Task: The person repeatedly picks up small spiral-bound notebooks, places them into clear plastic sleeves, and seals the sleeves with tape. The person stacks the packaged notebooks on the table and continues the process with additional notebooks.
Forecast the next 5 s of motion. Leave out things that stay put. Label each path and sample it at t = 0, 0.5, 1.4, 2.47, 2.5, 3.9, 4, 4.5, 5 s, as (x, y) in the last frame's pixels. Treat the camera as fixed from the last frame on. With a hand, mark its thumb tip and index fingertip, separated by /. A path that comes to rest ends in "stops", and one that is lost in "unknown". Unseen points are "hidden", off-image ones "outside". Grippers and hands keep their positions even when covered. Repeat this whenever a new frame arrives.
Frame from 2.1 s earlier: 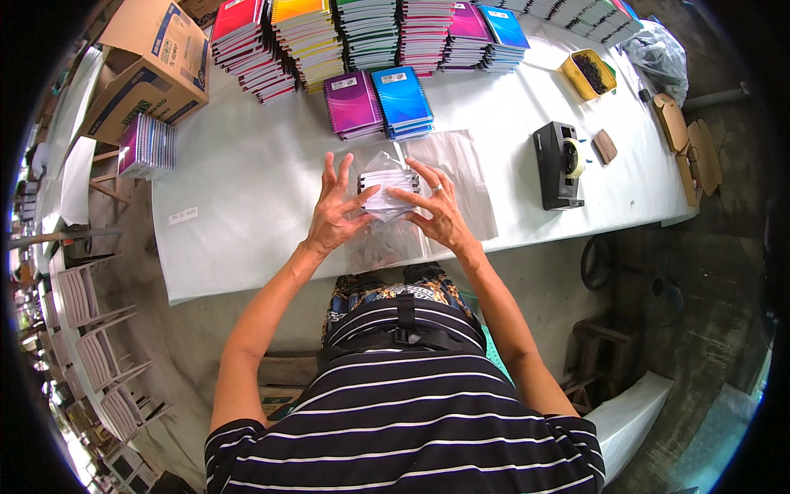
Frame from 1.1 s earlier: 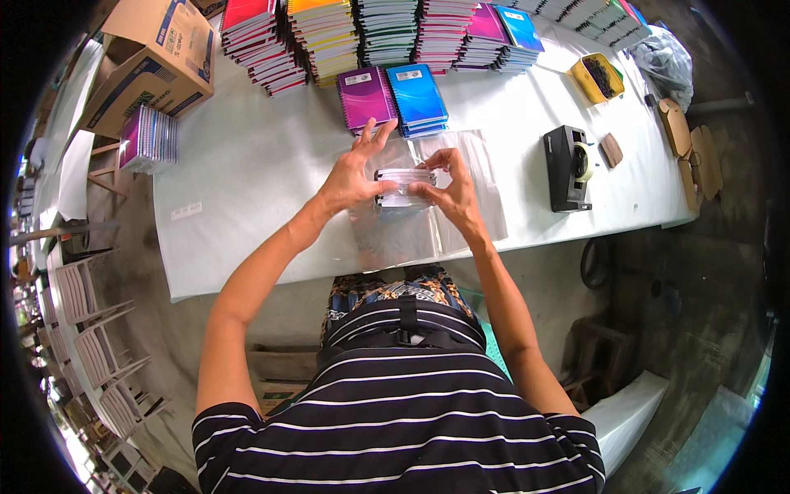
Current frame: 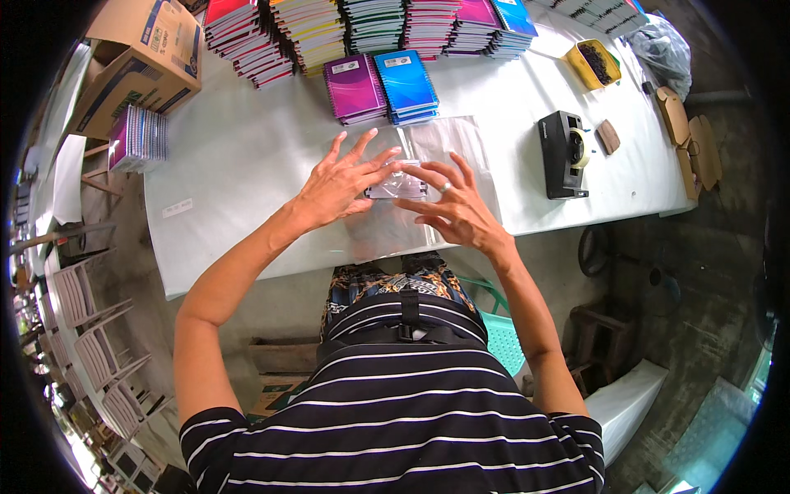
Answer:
plastic-wrapped pack of notebooks: (397, 183) (402, 181) (397, 183) (401, 184) (401, 184) (107, 142) (105, 139) (110, 135) (112, 136)
left hand: (365, 205)/(402, 165) (356, 202)/(396, 167) (369, 202)/(405, 167) (374, 203)/(407, 168) (376, 204)/(407, 167) (95, 176)/(110, 164) (96, 162)/(110, 149) (120, 142)/(125, 132) (126, 224)/(121, 224)
right hand: (427, 217)/(407, 198) (582, 180)/(578, 183) (415, 187)/(416, 199) (405, 208)/(402, 211) (405, 207)/(402, 210) (127, 130)/(148, 106) (107, 135)/(127, 112) (118, 138)/(127, 123) (450, 107)/(442, 104)

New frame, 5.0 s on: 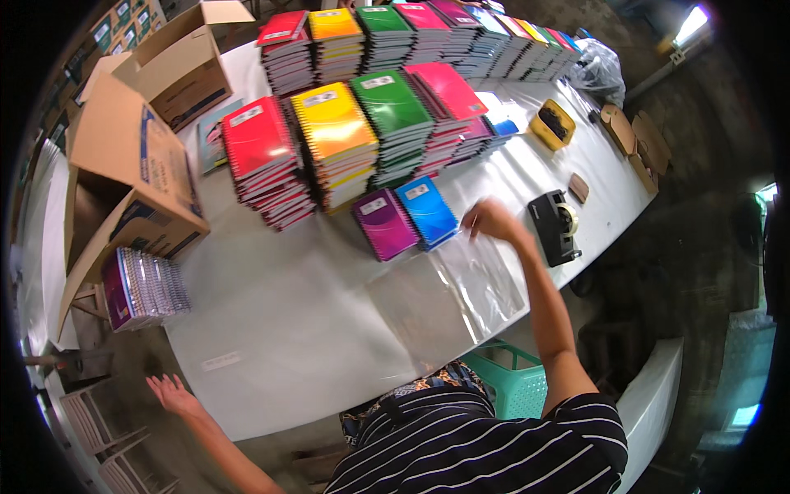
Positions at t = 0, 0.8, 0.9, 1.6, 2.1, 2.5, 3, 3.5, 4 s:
magenta spiral notebook: hidden (522, 126) (521, 193) (401, 271) (359, 278) (368, 287) (442, 290) (417, 312) (452, 325)
purple spiral notebook: (385, 224) (385, 224) (385, 224) (385, 224) (381, 225) (423, 249) (465, 292) (493, 304) (463, 288)
blue spiral notebook: (427, 209) (427, 209) (427, 209) (439, 209) (506, 242) (506, 242) (435, 205) stops
left hand: (158, 377)/(148, 373) (455, 225)/(460, 217) (460, 219)/(475, 213) (381, 262)/(389, 249) (340, 270)/(352, 258) (339, 273)/(362, 263) (416, 285)/(426, 267) (408, 307)/(408, 293) (412, 287)/(438, 278)
right hand: (469, 226)/(460, 224) (522, 155)/(521, 146) (517, 215)/(514, 207) (434, 210)/(443, 199) (401, 249)/(387, 236) (439, 221)/(432, 225) (435, 203)/(445, 187) (486, 301)/(484, 284) (490, 293)/(488, 297)

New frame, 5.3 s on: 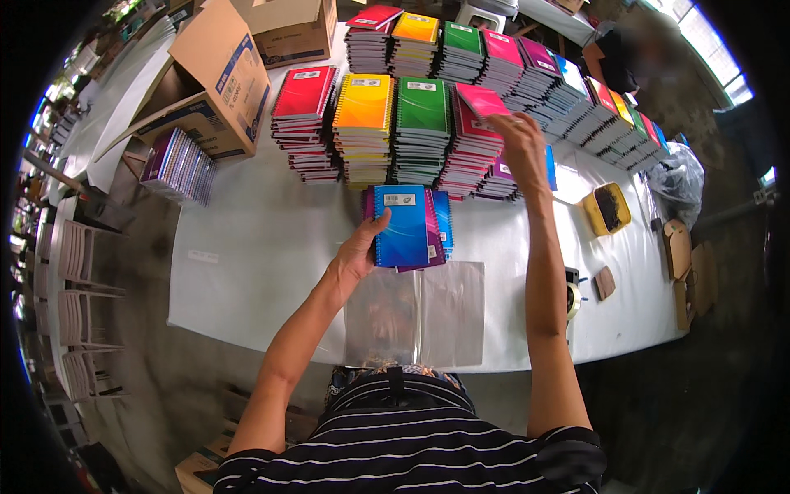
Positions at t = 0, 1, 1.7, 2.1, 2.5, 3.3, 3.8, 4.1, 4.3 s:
blue spiral notebook: (401, 226) (359, 243) (314, 245) hidden hidden hidden hidden hidden hidden
pink spiral notebook: (483, 104) (385, 236) (364, 207) (350, 220) (351, 219) (341, 222) hidden hidden hidden
green spiral notebook: (422, 104) (368, 192) (336, 221) (305, 262) (316, 247) (313, 266) hidden hidden hidden
yellow spiral notebook: (364, 101) (364, 101) (330, 160) (307, 214) (309, 210) (325, 228) (370, 228) hidden hidden
red spiral notebook: (302, 91) (302, 91) (302, 91) (303, 90) (287, 144) (295, 220) (340, 217) (314, 213) (331, 212)
yellow spiral notebook: hidden hidden (343, 104) (343, 104) (343, 104) (366, 104) (312, 164) (337, 209) (360, 212)
left hand: (386, 208)/(403, 208) (327, 200)/(373, 194) (294, 201)/(329, 196) (279, 213)/(301, 200) (255, 206)/(298, 189) (273, 222)/(291, 209) (309, 214)/(333, 204) (317, 217)/(340, 204) (334, 219)/(352, 208)
right hand: (505, 131)/(495, 116) (414, 209)/(396, 202) (368, 131)/(355, 129) (305, 120)/(295, 110) (316, 177)/(293, 167) (356, 136)/(355, 110) (364, 142)/(340, 130) (359, 238)/(344, 222) (411, 147)/(411, 119)

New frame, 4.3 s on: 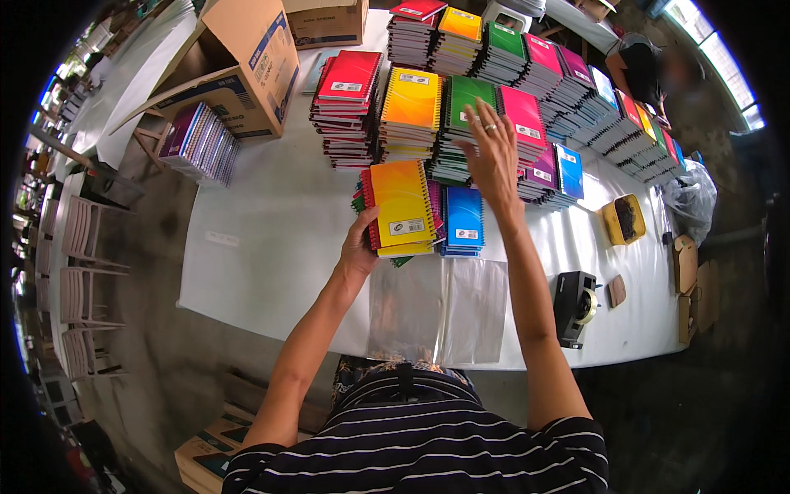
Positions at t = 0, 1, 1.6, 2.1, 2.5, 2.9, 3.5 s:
yellow spiral notebook: (402, 204) (456, 259) (477, 243) hidden hidden hidden hidden
green spiral notebook: (470, 104) (458, 212) (445, 237) (445, 253) (474, 282) hidden hidden
blue spiral notebook: (569, 172) (569, 172) (569, 171) (476, 286) (450, 329) (443, 314) (446, 316)
left hand: (373, 209)/(389, 198) (405, 204)/(435, 206) (417, 227)/(438, 228) (435, 254)/(455, 256) (454, 312)/(448, 260) (441, 318)/(432, 257) (430, 316)/(430, 273)
right hand: (457, 144)/(461, 116) (484, 184)/(470, 180) (573, 174)/(583, 185) (488, 257)/(477, 237) (460, 322)/(473, 280) (435, 325)/(460, 283) (440, 321)/(464, 285)

